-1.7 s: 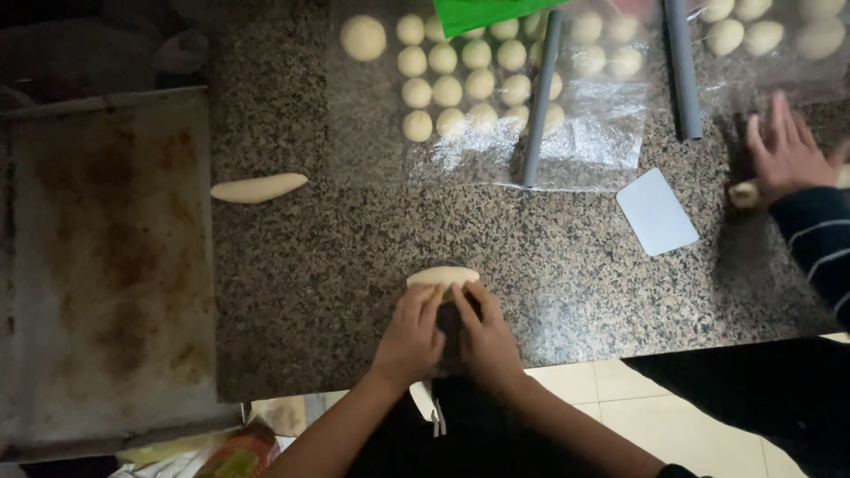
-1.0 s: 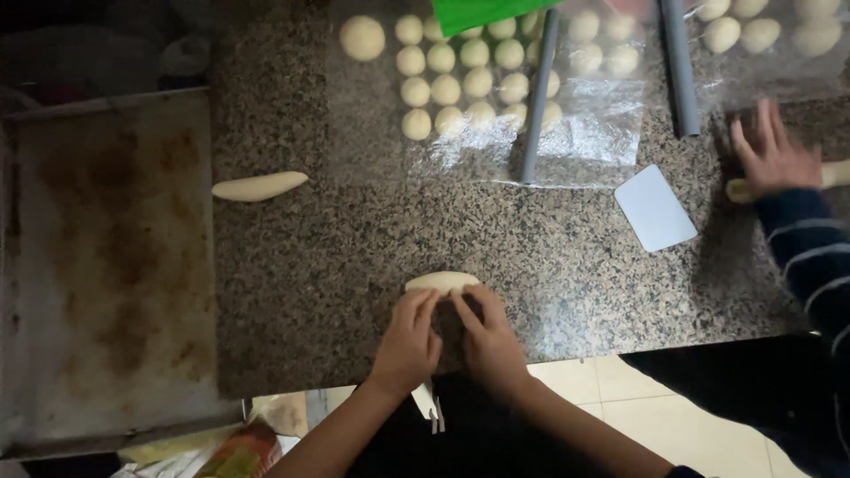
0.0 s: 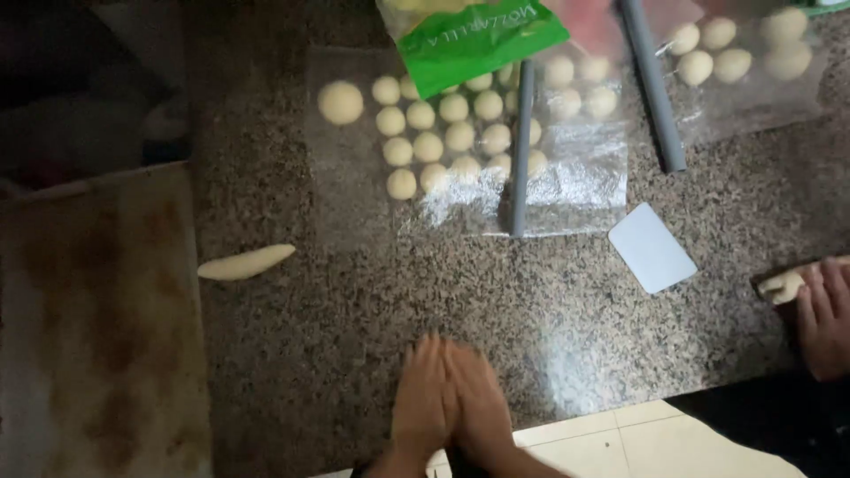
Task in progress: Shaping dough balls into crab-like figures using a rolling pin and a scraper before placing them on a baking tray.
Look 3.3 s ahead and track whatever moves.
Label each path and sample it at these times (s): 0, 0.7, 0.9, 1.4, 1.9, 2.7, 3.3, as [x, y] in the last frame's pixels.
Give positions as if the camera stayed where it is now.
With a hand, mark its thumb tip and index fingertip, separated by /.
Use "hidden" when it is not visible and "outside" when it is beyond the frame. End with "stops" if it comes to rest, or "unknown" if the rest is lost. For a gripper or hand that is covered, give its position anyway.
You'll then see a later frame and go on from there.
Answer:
dough piece shaped into a crab: hidden hidden hidden hidden [478, 420] [410, 322] [407, 319]
left hand: [455, 374]/[446, 339] [436, 294]/[423, 261] [458, 376]/[453, 338] [464, 407]/[468, 392] [478, 460]/[462, 427] [427, 328]/[428, 329] [448, 334]/[462, 334]
right hand: [444, 385]/[447, 356] [446, 288]/[460, 254] [445, 378]/[447, 339] [461, 407]/[460, 368] [494, 403]/[484, 399] [515, 418]/[501, 405] outside

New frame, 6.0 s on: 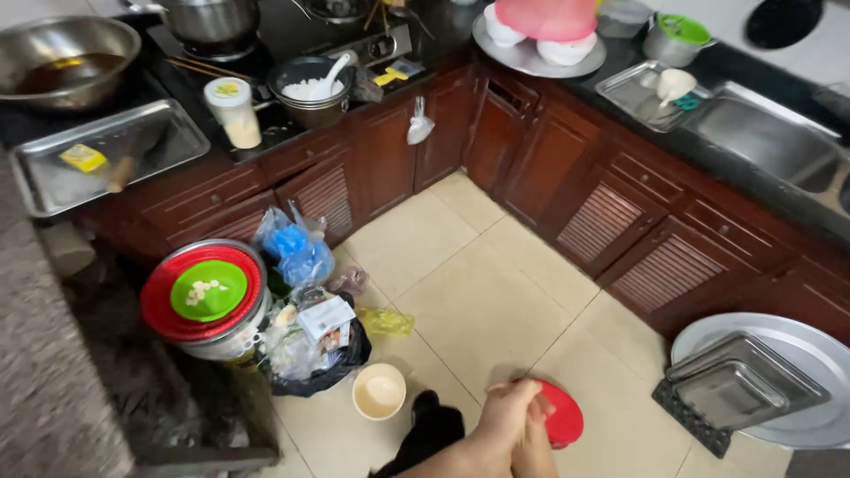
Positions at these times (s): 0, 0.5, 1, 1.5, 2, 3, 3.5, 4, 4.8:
yellow-handled metal scraper: [397, 72] [397, 72] [397, 72] [397, 72] [403, 68] [463, 58] [473, 78] [474, 119] [487, 56]
dark patterned rag: [365, 85] [365, 85] [365, 85] [365, 85] [365, 85] [424, 37] [446, 60] [389, 70] [395, 74]
left hand: [536, 391]/[535, 415] [550, 220]/[546, 225] [411, 131]/[414, 134] [371, 110]/[361, 92] [374, 116]/[366, 118] [416, 28]/[418, 34] [442, 49]/[439, 55] [402, 59]/[380, 62] [459, 57]/[464, 68]

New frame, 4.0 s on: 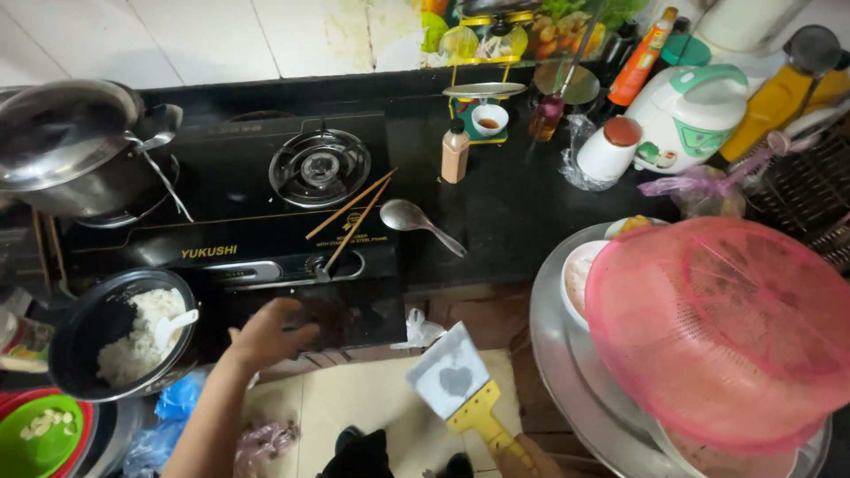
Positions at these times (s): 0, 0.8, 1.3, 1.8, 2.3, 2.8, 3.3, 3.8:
yellow-handled metal scraper: [471, 402] outside outside outside hidden hidden hidden hidden
left hand: [318, 330]/[298, 305] outside outside outside unknown
right hand: [516, 433]/[499, 446] outside/[412, 476] outside outside outside unknown

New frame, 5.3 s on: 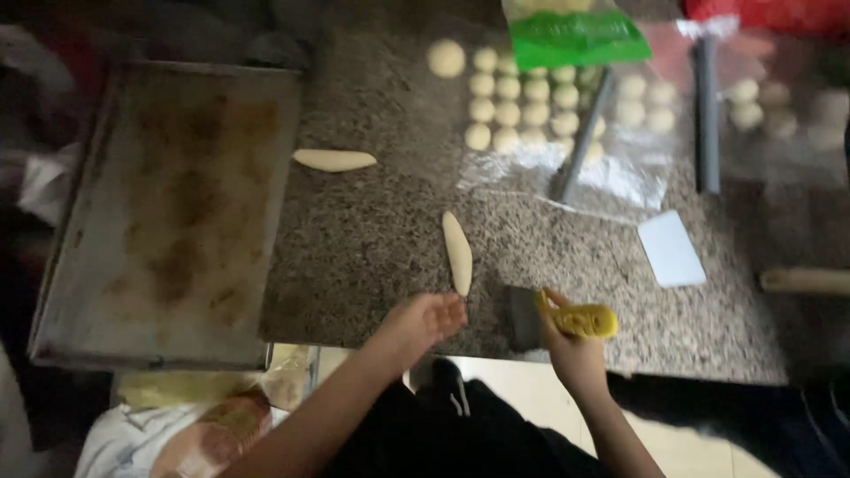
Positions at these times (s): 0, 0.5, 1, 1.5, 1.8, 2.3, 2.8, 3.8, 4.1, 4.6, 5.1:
yellow-handled metal scraper: [555, 319] [512, 303] [490, 320] [487, 310] [483, 310] [489, 308] [485, 311] [490, 310] [486, 309] [545, 339] [544, 350]
left hand: [448, 293]/[460, 297] [445, 275]/[445, 283] [444, 275]/[448, 279] [444, 271]/[453, 276] [443, 268]/[458, 276] [456, 293]/[455, 249] [440, 276]/[468, 252] [432, 268]/[475, 261] [440, 267]/[475, 256] [450, 261]/[472, 258] [458, 284]/[437, 260]
right hand: [540, 308]/[548, 291] [500, 309]/[503, 276] [478, 309]/[472, 290] [477, 299]/[473, 288] [472, 304]/[469, 287] [477, 300]/[476, 287] [477, 312]/[474, 290] [479, 302]/[476, 284] [474, 306]/[472, 286] [519, 311]/[526, 311] [521, 326]/[517, 322]

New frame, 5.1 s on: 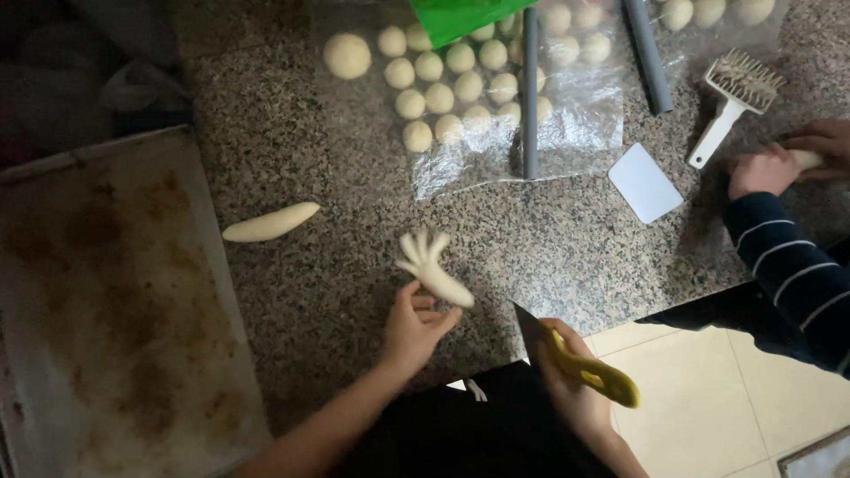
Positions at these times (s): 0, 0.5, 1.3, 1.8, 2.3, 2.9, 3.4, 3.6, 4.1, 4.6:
dough piece shaped into a crab: [434, 274] [432, 274] [435, 275] [431, 271] [434, 274] [433, 279] [433, 278] [435, 271] [420, 264] [361, 335]
yellow-handled metal scraper: [568, 357] [518, 326] [525, 326] [495, 322] [501, 337] [510, 361] [527, 297] [528, 280] [530, 268] [530, 268]
left hand: [457, 311]/[424, 286] [459, 291]/[456, 298] [465, 301]/[449, 299] [457, 298]/[448, 298] [453, 303]/[448, 307] [436, 304]/[422, 303] [443, 310]/[427, 292] [450, 272]/[415, 245] [410, 244]/[415, 256] [340, 326]/[337, 311]
right hand: [538, 340]/[531, 334] [495, 322]/[480, 303] [505, 326]/[487, 308] [484, 327]/[466, 303] [482, 335]/[474, 313] [482, 351]/[477, 338] [530, 313]/[514, 275] [548, 295]/[512, 264] [474, 285]/[470, 270] [386, 346]/[368, 321]

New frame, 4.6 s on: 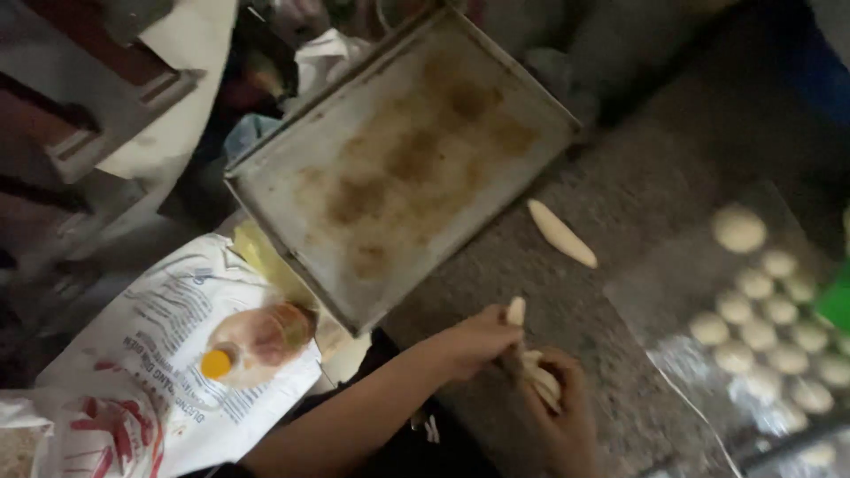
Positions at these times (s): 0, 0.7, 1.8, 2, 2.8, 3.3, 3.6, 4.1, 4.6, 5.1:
dough piece shaped into a crab: [527, 356] [347, 185] [361, 194] [364, 194] [357, 189] stops
tapered dough roll: [562, 234] [562, 234] [562, 234] [562, 234] [562, 234] [562, 234] [562, 234] [560, 232] [563, 287] [543, 307]
yellow-handled metal scraper: outside outside outside outside outside outside outside outside outside [633, 459]
left hand: [522, 332]/[511, 317] [329, 162]/[332, 165] [324, 188]/[333, 182] [331, 185]/[336, 181] [321, 185]/[322, 173] [342, 221]/[329, 229] [403, 206]/[406, 205] [543, 234]/[574, 225] [586, 299]/[571, 299] [546, 386]/[534, 388]
right hand: [529, 385]/[540, 357] [348, 188]/[362, 188] [391, 193]/[382, 169] [395, 193]/[394, 169] [376, 220]/[388, 216] [356, 234]/[368, 240] [390, 287]/[397, 294] outside/[597, 466] outside [620, 462]/[626, 452]

